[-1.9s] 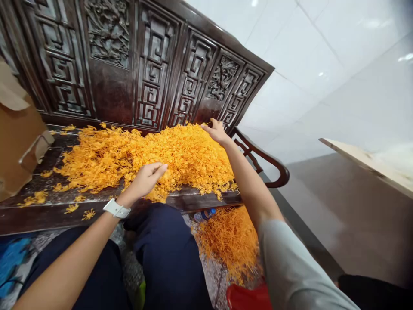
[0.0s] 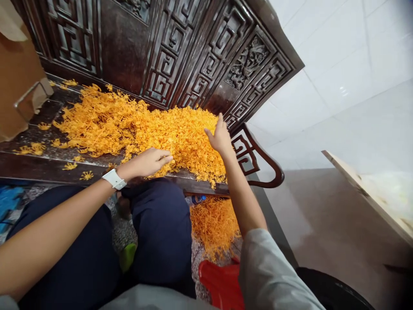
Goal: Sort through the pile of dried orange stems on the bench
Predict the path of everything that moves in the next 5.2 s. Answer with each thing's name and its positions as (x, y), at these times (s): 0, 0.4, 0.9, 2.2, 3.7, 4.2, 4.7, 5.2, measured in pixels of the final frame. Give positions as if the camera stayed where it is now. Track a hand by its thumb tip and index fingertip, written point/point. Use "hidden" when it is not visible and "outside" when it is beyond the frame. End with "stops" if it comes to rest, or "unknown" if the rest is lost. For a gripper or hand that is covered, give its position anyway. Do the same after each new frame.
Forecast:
branched orange stem: (172, 158) (175, 159) (170, 150) (149, 134) (161, 143) (147, 134) (158, 140) (175, 142)
left hand: (174, 160)/(161, 166) (178, 162)/(168, 167) (175, 146)/(168, 154) (152, 124)/(154, 127) (165, 130)/(164, 135) (149, 128)/(152, 134) (159, 129)/(154, 133) (180, 137)/(171, 136)
right hand: (204, 127)/(214, 119) (192, 124)/(192, 131) (185, 131)/(187, 132) (205, 135)/(196, 134) (164, 151)/(165, 146) (191, 210)/(188, 214) (167, 155)/(171, 151) (180, 146)/(182, 149)

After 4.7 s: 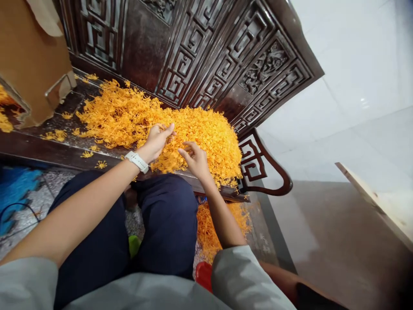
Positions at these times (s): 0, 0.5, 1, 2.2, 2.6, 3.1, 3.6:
branched orange stem: (171, 136) (188, 139) hidden (182, 140) (170, 140) (162, 139) (157, 131)
left hand: (172, 125)/(168, 129) (193, 135)/(184, 133) unknown
right hand: (179, 151)/(182, 148) (192, 143)/(193, 147) (219, 173)/(215, 174) (185, 149)/(185, 153) (170, 151)/(179, 163) (166, 151)/(172, 160) (171, 158)/(182, 165)

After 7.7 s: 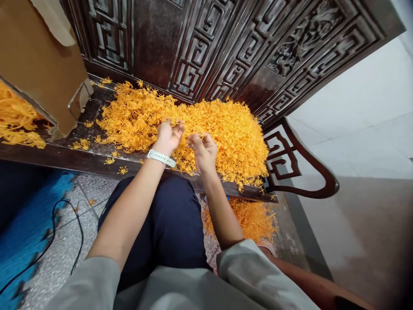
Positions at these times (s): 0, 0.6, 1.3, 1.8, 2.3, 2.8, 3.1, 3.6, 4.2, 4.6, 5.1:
branched orange stem: (183, 133) (165, 125) (170, 128) (175, 129) (169, 132) (163, 130) (165, 131) (170, 137) (151, 126) (175, 138) (171, 140)
left hand: (171, 119)/(169, 119) (164, 115)/(159, 116) (172, 117)/(168, 116) (175, 118)/(174, 116) (171, 113)/(170, 108) (159, 117)/(157, 116) (161, 112)/(159, 106) (166, 112)/(166, 105) (142, 106)/(141, 97) (163, 111)/(164, 105) (152, 109)/(150, 109)

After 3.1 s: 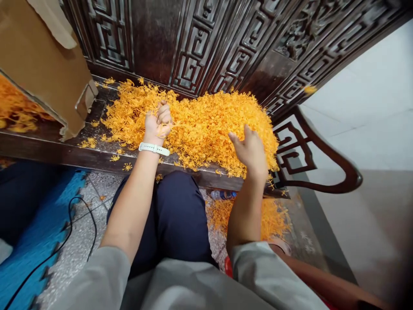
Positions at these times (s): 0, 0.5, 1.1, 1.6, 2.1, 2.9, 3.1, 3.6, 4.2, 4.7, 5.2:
branched orange stem: (166, 126) (171, 131) (152, 122) (176, 132) (171, 134) (211, 139) (210, 148) (193, 138) (198, 139) (200, 135) (194, 133)
left hand: (160, 106)/(158, 100) (166, 106)/(165, 99) (142, 101)/(140, 93) (163, 106)/(163, 98) (152, 104)/(150, 104) (232, 131)/(215, 140) (234, 141)/(219, 151) (229, 131)/(213, 144) (224, 129)/(211, 140) (218, 122)/(209, 138) (214, 120)/(204, 134)
right hand: (228, 128)/(241, 122) (193, 138)/(201, 123) (233, 163)/(216, 162) (193, 132)/(181, 136) (191, 137)/(191, 162) unknown

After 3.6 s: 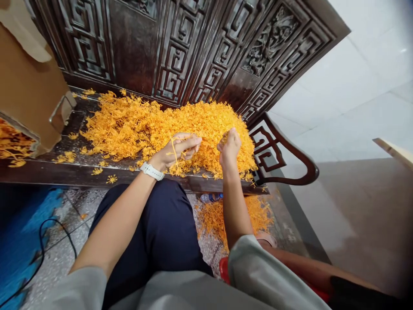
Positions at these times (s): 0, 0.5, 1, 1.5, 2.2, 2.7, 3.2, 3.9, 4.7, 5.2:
branched orange stem: (176, 148) (181, 148) (183, 144) (177, 143) (179, 144) (175, 139) (183, 146) (187, 147) (199, 141) (219, 126)
left hand: (206, 140)/(194, 153) (203, 138)/(193, 148) (198, 132)/(191, 147) (194, 131)/(186, 143) (189, 131)/(190, 138) (183, 135)/(186, 130) (200, 139)/(195, 140) (200, 143)/(191, 140) (213, 144)/(202, 137) (238, 129)/(229, 118)
right hand: (235, 123)/(227, 134) (213, 126)/(203, 126) (222, 121)/(218, 131) (228, 123)/(228, 128) (218, 116)/(218, 117) (295, 134)/(293, 136) (273, 195)/(275, 201) (194, 149)/(192, 157) (210, 145)/(211, 139) (221, 119)/(220, 128)

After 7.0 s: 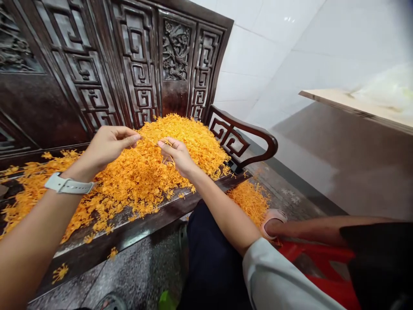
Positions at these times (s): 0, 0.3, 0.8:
branched orange stem: (165, 150) (142, 139) (132, 137)
left hand: (144, 139)/(140, 142) (126, 125)/(124, 130) (117, 122)/(115, 126)
right hand: (157, 142)/(161, 147) (153, 143)/(149, 149) (158, 141)/(154, 149)

